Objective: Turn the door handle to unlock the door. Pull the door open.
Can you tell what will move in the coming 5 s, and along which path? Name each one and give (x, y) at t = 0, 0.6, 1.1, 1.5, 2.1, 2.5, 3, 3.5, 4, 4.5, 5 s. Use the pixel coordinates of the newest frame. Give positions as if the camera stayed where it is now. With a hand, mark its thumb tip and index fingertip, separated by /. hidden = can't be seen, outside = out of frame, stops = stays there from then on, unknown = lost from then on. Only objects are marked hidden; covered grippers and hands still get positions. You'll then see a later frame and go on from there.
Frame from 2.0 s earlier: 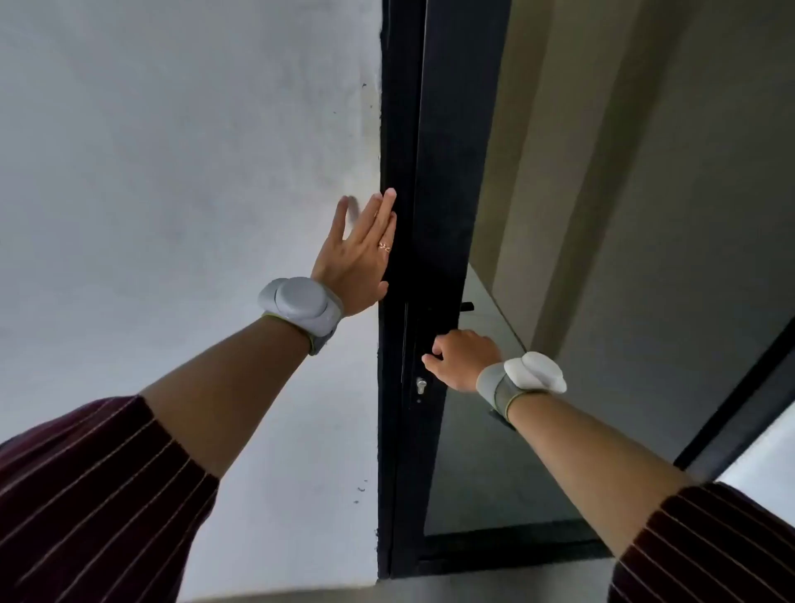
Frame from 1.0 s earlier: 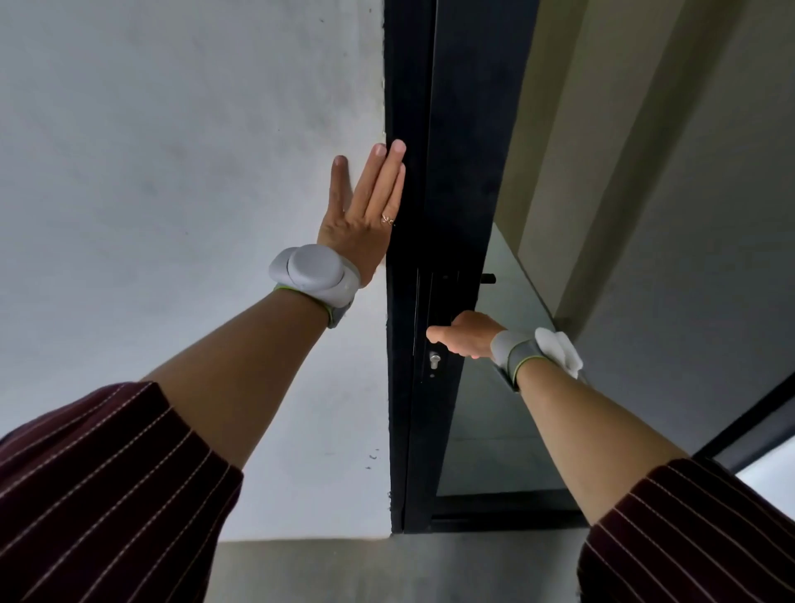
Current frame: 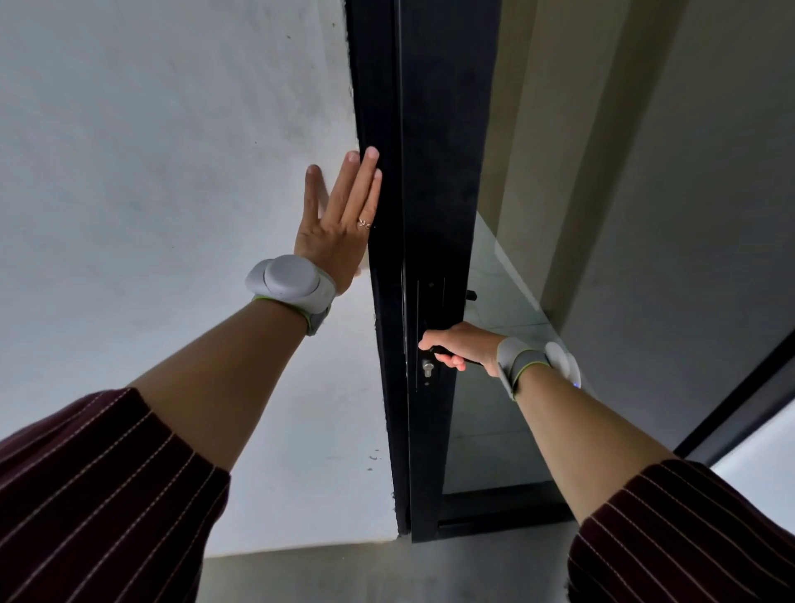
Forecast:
black-framed glass door: (565, 267) (612, 308) (648, 358) (669, 439) outside outside outside hidden hidden hidden hidden
black lever door handle: (457, 356) (471, 391) (499, 425) (553, 450) (631, 575) outside outside outside hidden hidden hidden
left hand: (350, 237)/(371, 167) (356, 282)/(366, 211) (368, 324)/(379, 263) (393, 384)/(405, 340) (451, 518)/(467, 460) (512, 588)/(525, 521) outside outside outside unknown
right hand: (420, 345)/(445, 358) (433, 381)/(466, 400) (456, 427)/(476, 458) (484, 466)/(519, 438) outside/(597, 542) outside outside outside unknown

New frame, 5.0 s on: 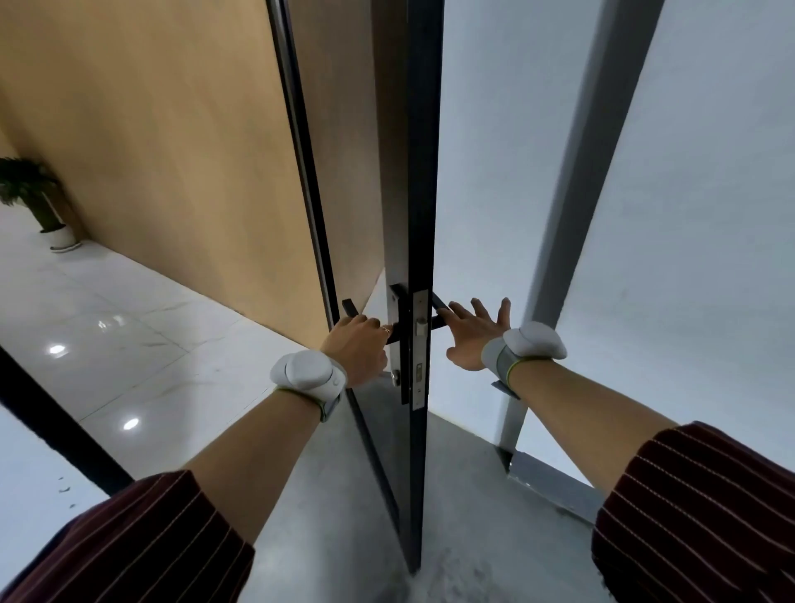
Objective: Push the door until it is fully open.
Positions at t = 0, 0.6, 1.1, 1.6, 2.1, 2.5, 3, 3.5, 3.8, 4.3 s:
black-framed glass door: (373, 280) (393, 248) (404, 227) (420, 220) (438, 216) (450, 202) (457, 202) (461, 199) stops
black lever door handle: (441, 311) (479, 304) (502, 295) (526, 284) (527, 264) (529, 249) (530, 231) (537, 226) (541, 223) (543, 221)
left hand: (383, 340)/(388, 318) (424, 329)/(430, 306) (455, 316)/(460, 297) (484, 312)/(482, 291) (516, 297)/(510, 278) (535, 286)/(529, 265) (548, 277)/(545, 257) (547, 267)/(551, 255) (547, 261)/(557, 248) (549, 266)/(566, 255)
right hand: (457, 345)/(441, 307) (506, 322)/(500, 293) (549, 314)/(549, 274) (579, 292)/(581, 256) (597, 267)/(598, 235) (626, 238)/(634, 197) (645, 198)/(656, 147) (649, 194)/(663, 147) stops

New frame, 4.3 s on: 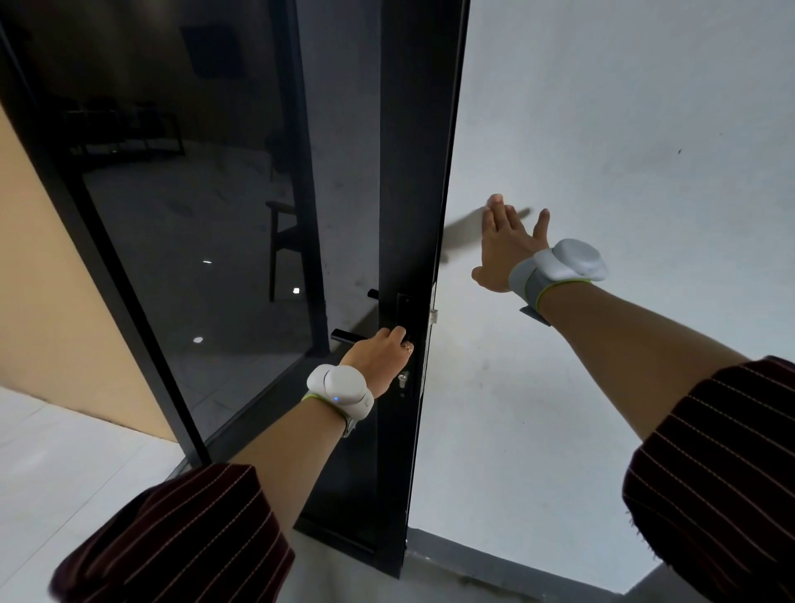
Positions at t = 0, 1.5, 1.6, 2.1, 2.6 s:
left hand: (385, 358)/(405, 338) (404, 366)/(415, 329) stops

